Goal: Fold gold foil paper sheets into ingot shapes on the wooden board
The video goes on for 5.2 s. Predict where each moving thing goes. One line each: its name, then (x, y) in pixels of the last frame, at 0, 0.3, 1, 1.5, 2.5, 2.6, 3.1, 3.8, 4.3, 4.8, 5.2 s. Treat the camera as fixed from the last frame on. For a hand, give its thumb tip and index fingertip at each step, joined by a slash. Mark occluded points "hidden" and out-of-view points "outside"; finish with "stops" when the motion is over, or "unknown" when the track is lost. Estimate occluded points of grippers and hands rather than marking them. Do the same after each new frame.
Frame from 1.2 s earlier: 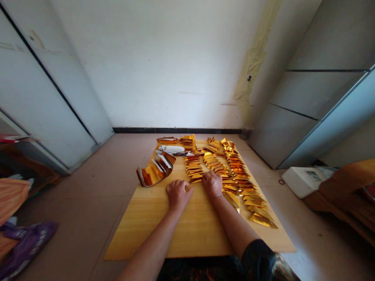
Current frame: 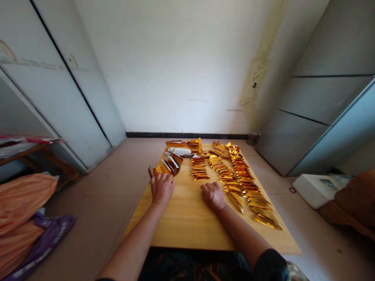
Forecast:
gold foil sheet with white back: (151, 172) (150, 172) (150, 172) (150, 172) (199, 206) (199, 208) (203, 213) (201, 209) (198, 209) (196, 202) (194, 198)
left hand: (174, 181)/(173, 179) (164, 180)/(165, 181) (162, 177)/(164, 180) (163, 178)/(165, 181) (190, 205)/(190, 187) (188, 203)/(190, 190) (193, 206)/(200, 202) (194, 206)/(197, 197) (190, 203)/(196, 199) (186, 202)/(194, 197) (182, 198)/(191, 189)
right hand: (204, 189)/(202, 191) (204, 190)/(203, 192) (203, 189)/(203, 192) (204, 190)/(203, 191) (205, 197)/(203, 188) (205, 199)/(202, 190) (207, 203)/(203, 193) (214, 211)/(203, 207) (210, 216)/(200, 206) (204, 198)/(206, 206) (205, 191)/(206, 195)

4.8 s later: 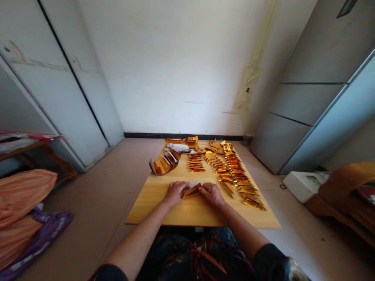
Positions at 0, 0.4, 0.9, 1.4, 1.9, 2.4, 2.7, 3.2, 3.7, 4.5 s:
left hand: (184, 192)/(191, 188) (180, 189)/(189, 180) (184, 189)/(191, 188) (185, 189)/(190, 189) (185, 188)/(190, 188) (188, 182)/(189, 178) (188, 183)/(189, 181) (189, 184)/(189, 185) (188, 184)/(189, 183) (192, 187)/(192, 187)
right hand: (200, 188)/(202, 195) (201, 182)/(202, 186) (200, 180)/(201, 183) (200, 179)/(201, 182) (197, 180)/(197, 180) (198, 179)/(197, 180) (200, 182)/(198, 182) stops

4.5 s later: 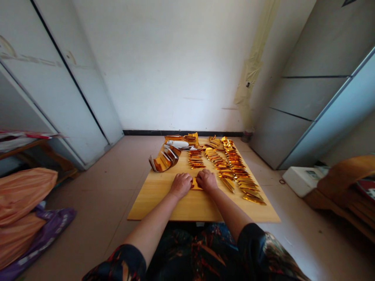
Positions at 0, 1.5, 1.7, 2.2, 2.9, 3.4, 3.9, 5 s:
left hand: (192, 183)/(192, 183) (188, 186)/(193, 182) (187, 186)/(193, 182) (186, 191)/(192, 183) (188, 184)/(191, 183) (187, 178)/(190, 174) (186, 178)/(189, 173) (190, 184)/(193, 183)
right hand: (198, 178)/(199, 177) (192, 194)/(189, 192) (198, 194)/(195, 193) (199, 190)/(199, 191) (198, 188)/(198, 187) (200, 178)/(201, 175) (200, 177)/(200, 177) (200, 180)/(197, 179)

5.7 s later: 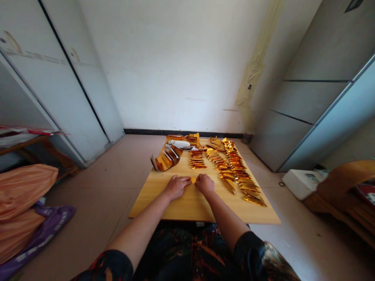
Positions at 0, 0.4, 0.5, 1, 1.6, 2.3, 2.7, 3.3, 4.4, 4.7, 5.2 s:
left hand: (183, 186)/(193, 184) (184, 186)/(193, 184) (185, 186)/(193, 184) (184, 187)/(192, 184) (186, 180)/(187, 174) (187, 182)/(188, 176) (187, 182)/(188, 176) (186, 181)/(188, 179) (187, 182)/(188, 175) (186, 182)/(189, 176) (185, 180)/(187, 182)
right hand: (199, 182)/(198, 182) (210, 181)/(208, 179) (206, 178)/(203, 177) (200, 182)/(197, 182) (200, 181)/(197, 177) (201, 182)/(197, 178) (201, 183)/(197, 179) (200, 182)/(197, 175) (199, 182)/(196, 180) (199, 182)/(196, 178) (199, 182)/(196, 181)

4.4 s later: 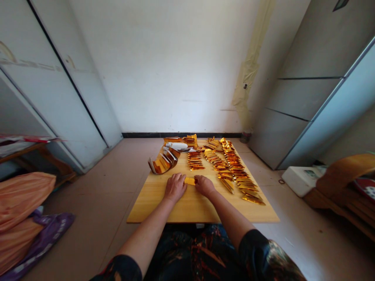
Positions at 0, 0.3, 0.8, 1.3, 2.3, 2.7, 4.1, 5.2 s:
left hand: (185, 184)/(186, 177) (185, 183)/(187, 177) (184, 182)/(185, 184) (184, 187)/(187, 188) (186, 182)/(185, 185) (185, 183)/(184, 182) (191, 186)/(193, 188) (182, 190)/(189, 187)
right hand: (197, 183)/(194, 181) (198, 183)/(194, 179) (197, 183)/(195, 183) (199, 186)/(196, 186) (200, 181)/(203, 181) (201, 181)/(202, 177) (201, 180)/(197, 180) (197, 185)/(198, 182)

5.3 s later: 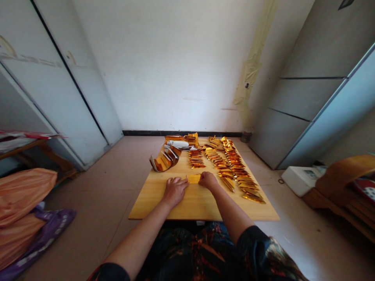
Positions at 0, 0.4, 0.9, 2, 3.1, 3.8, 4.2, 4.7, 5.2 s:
left hand: (184, 188)/(191, 185) (184, 188)/(191, 184) (184, 189)/(191, 185) (191, 186)/(191, 188) (189, 186)/(184, 175) (186, 186)/(190, 186) (182, 187)/(188, 184) (194, 195)/(199, 189) (190, 196)/(193, 187)
right hand: (201, 184)/(200, 181) (210, 180)/(208, 180) (199, 181)/(200, 178) (202, 183)/(202, 177) (194, 188)/(197, 186) (198, 191)/(198, 191) (196, 198)/(199, 195) stops

